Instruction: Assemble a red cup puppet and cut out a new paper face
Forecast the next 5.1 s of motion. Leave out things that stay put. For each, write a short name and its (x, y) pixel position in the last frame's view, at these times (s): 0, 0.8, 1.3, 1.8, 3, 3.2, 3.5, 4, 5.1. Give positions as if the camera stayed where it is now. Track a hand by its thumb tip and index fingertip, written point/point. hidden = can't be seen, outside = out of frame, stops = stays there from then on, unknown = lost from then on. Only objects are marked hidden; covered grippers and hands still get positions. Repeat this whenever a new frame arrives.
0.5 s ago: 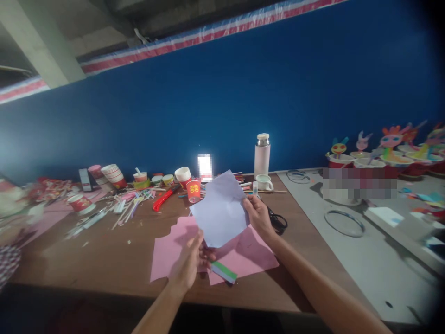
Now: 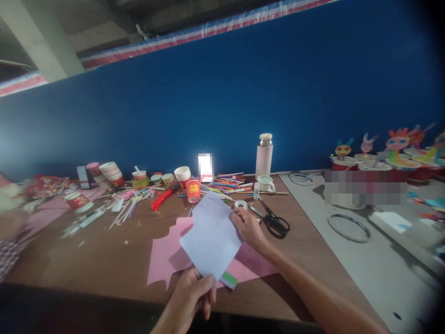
lavender paper sheet: (212, 237) (212, 256) stops
left hand: (216, 274)/(212, 288) (175, 254)/(177, 287) unknown
right hand: (234, 215)/(232, 219) (229, 223)/(232, 231) (230, 223)/(233, 230) (229, 223)/(233, 230) (230, 224)/(232, 229) (230, 224)/(232, 229) (229, 224)/(232, 230) (230, 224)/(232, 229) (227, 225)/(227, 225)

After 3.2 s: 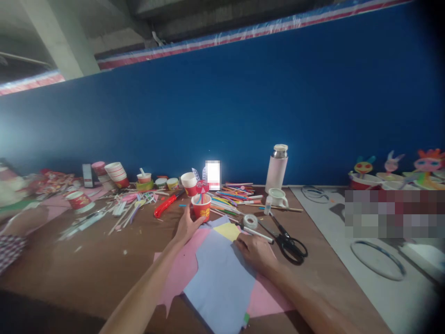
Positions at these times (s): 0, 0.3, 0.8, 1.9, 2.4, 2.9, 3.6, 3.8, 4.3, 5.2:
lavender paper sheet: (221, 279) (221, 279) (221, 279) (220, 281) (213, 289) (240, 267) (269, 210) (271, 205) (260, 210) (252, 216)
green and blue paper strip: (246, 319) (246, 319) (246, 319) (246, 319) (246, 319) (246, 319) (238, 324) (236, 321) (233, 311) (233, 311)
left hand: (204, 216)/(196, 203) (204, 215)/(194, 202) (207, 209)/(197, 197) (185, 229)/(185, 226) unknown
right hand: (239, 241)/(242, 247) (239, 241)/(241, 248) (239, 241)/(242, 247) (237, 243)/(236, 242) (235, 254)/(225, 249) (253, 233)/(250, 233) (278, 211)/(278, 210) (279, 210)/(280, 209) (276, 208)/(272, 209) (271, 211)/(267, 210)

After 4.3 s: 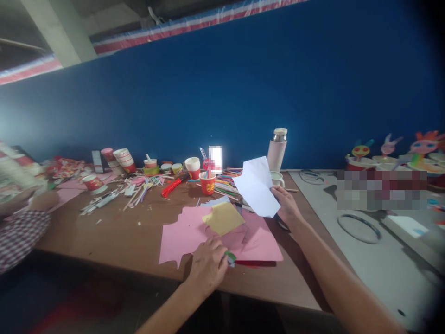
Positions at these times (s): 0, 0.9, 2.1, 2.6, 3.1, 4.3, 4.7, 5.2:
lavender paper sheet: (257, 187) (249, 193) (237, 222) (237, 233) (233, 223) stops
small clear glue bottle: (266, 186) (266, 186) (266, 186) (266, 186) (266, 186) (264, 180) (231, 219) (218, 237)
left hand: (224, 257)/(228, 260) (227, 250)/(228, 235) (212, 264)/(216, 263) (219, 272)/(226, 258) (228, 278)/(233, 261) (229, 280)/(231, 259) (231, 283)/(231, 263) (232, 290)/(229, 266)
right hand: (272, 186)/(268, 187) (267, 188)/(263, 188) (250, 201)/(251, 204) (247, 209)/(244, 210) (246, 211)/(244, 208) (259, 184)/(261, 185) (228, 222)/(226, 220) (214, 241)/(213, 237)

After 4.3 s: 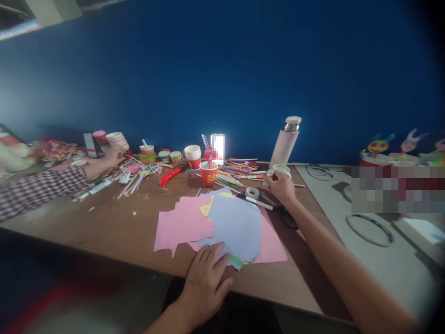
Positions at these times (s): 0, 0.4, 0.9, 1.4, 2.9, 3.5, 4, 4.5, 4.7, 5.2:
small clear glue bottle: (270, 173) (231, 214) (214, 232) (211, 236) (210, 227) (212, 231) (209, 228) (211, 229) stops
left hand: (229, 278)/(232, 256) (231, 283)/(232, 260) (232, 290)/(229, 263) (225, 284)/(227, 265) (214, 235)/(219, 224) (211, 237)/(218, 227) (212, 230)/(219, 232) stops
right hand: (265, 177)/(266, 179) (230, 218)/(228, 215) (214, 238)/(213, 232) (212, 242)/(212, 236) (211, 240)/(212, 238) (211, 242)/(210, 238) (210, 243)/(207, 234) (210, 244)/(206, 233) (210, 243)/(206, 232) (213, 245)/(210, 233)

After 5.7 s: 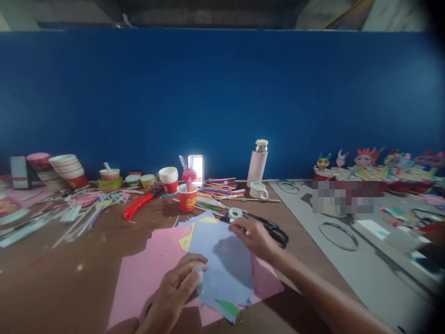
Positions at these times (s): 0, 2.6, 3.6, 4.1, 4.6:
small clear glue bottle: (198, 276) (185, 289) (189, 279) stops
black and clear pen: hidden (238, 218) (217, 264) stops
left hand: (200, 270)/(208, 275) outside unknown
right hand: (234, 226)/(230, 232) (243, 212)/(239, 212) (207, 290)/(206, 276) (211, 288)/(206, 277) (206, 290)/(198, 281)

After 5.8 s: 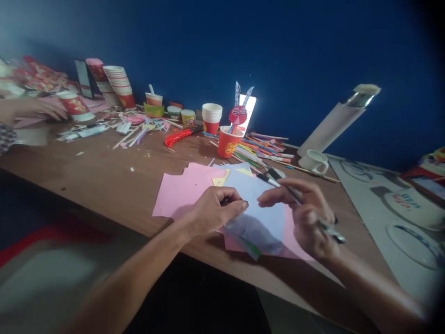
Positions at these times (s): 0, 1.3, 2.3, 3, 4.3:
black and clear pen: hidden (292, 211) (263, 260) (265, 260) (272, 222)

